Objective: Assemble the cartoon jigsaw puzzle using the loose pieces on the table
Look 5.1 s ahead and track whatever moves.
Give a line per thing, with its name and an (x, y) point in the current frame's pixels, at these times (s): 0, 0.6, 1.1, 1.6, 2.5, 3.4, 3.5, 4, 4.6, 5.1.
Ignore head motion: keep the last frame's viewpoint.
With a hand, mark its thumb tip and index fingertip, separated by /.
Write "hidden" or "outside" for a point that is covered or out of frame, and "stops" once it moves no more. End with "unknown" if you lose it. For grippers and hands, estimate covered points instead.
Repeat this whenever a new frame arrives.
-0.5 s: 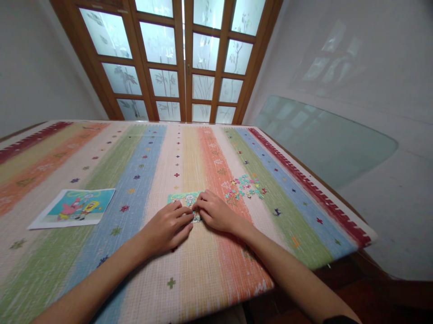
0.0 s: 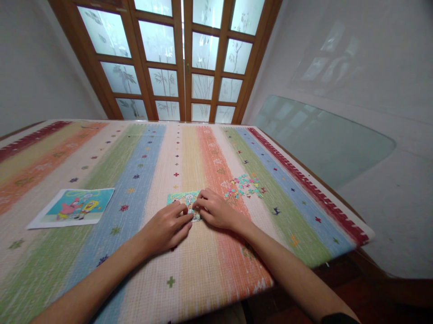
small jigsaw piece: hidden hidden (260, 191) (258, 194) (194, 205) (193, 204) (193, 204) (192, 205) stops
right hand: (199, 208)/(194, 211) (257, 175)/(251, 177) (261, 198)/(262, 196) (259, 202)/(261, 198) (198, 208)/(194, 207) (194, 205)/(193, 206) (193, 205)/(193, 207) (193, 206)/(193, 208) (196, 206)/(193, 208) (199, 205)/(194, 210)

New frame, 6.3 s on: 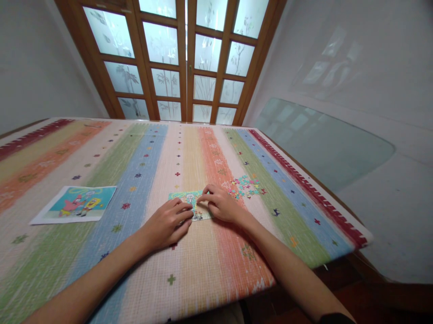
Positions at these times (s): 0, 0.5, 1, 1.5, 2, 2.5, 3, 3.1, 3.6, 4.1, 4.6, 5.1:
small jigsaw piece: hidden (247, 189) (249, 194) (247, 194) (211, 198) (197, 201) stops
right hand: (203, 201)/(197, 206) (252, 192)/(250, 190) (251, 199)/(248, 194) (249, 199)/(249, 195) (212, 202)/(211, 200) (199, 204)/(196, 203) (198, 203)/(198, 205) (199, 202)/(198, 205) (199, 205)/(199, 206) stops

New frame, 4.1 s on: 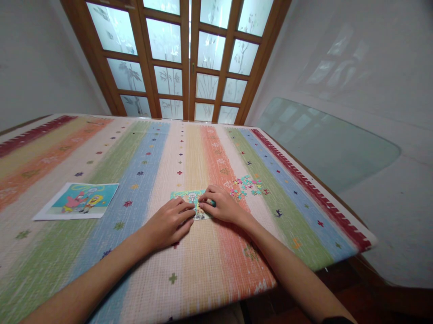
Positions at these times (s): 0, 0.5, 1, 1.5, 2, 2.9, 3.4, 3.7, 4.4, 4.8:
small jigsaw piece: hidden hidden hidden hidden hidden (244, 184) (239, 195) (230, 197) (203, 205) (203, 205)
right hand: (201, 205)/(200, 205) (200, 205)/(198, 205) (201, 206)/(198, 204) (203, 205)/(198, 207) (202, 205)/(200, 205) (247, 184)/(242, 185) (239, 199)/(241, 196) (230, 199)/(231, 199) (204, 207)/(204, 208) (205, 207)/(206, 209)

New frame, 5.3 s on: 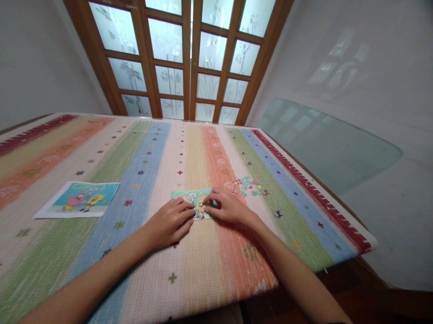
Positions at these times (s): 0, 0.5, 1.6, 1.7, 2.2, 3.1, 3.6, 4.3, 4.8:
small jigsaw piece: hidden hidden (236, 182) (236, 182) (234, 185) (204, 207) stops
right hand: (206, 210)/(204, 208) (207, 209)/(206, 208) (237, 184)/(235, 184) (236, 183)/(234, 185) (235, 186)/(234, 186) (210, 206)/(204, 210) (206, 209)/(204, 209) (203, 209)/(198, 211) (206, 208)/(201, 212)

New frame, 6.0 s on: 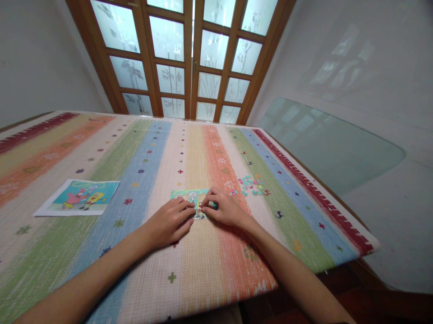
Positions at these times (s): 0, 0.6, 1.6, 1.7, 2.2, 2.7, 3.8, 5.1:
small jigsaw piece: hidden hidden hidden hidden hidden (260, 186) (256, 184) (204, 199)
right hand: (203, 209)/(202, 211) (205, 207)/(204, 209) (210, 207)/(201, 211) (211, 206)/(201, 211) (232, 185)/(226, 187) (261, 187)/(262, 187) (258, 186)/(258, 186) (208, 199)/(203, 203)

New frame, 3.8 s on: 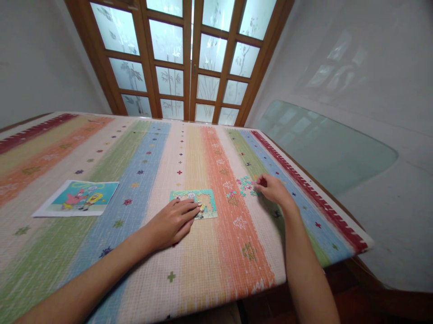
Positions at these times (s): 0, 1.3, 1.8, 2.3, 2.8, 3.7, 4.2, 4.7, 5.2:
small jigsaw piece: (254, 184) (203, 200) (201, 199) (203, 200) (203, 200) hidden hidden hidden hidden
small jigsaw piece: hidden hidden hidden hidden hidden hidden (259, 185) (258, 192) (249, 188)
right hand: (256, 186)/(256, 186) (207, 200)/(202, 204) (203, 200)/(200, 202) (203, 202)/(204, 204) (203, 201)/(205, 201) (265, 175)/(257, 172) (263, 185)/(259, 188) (257, 197)/(259, 195) (248, 190)/(248, 191)

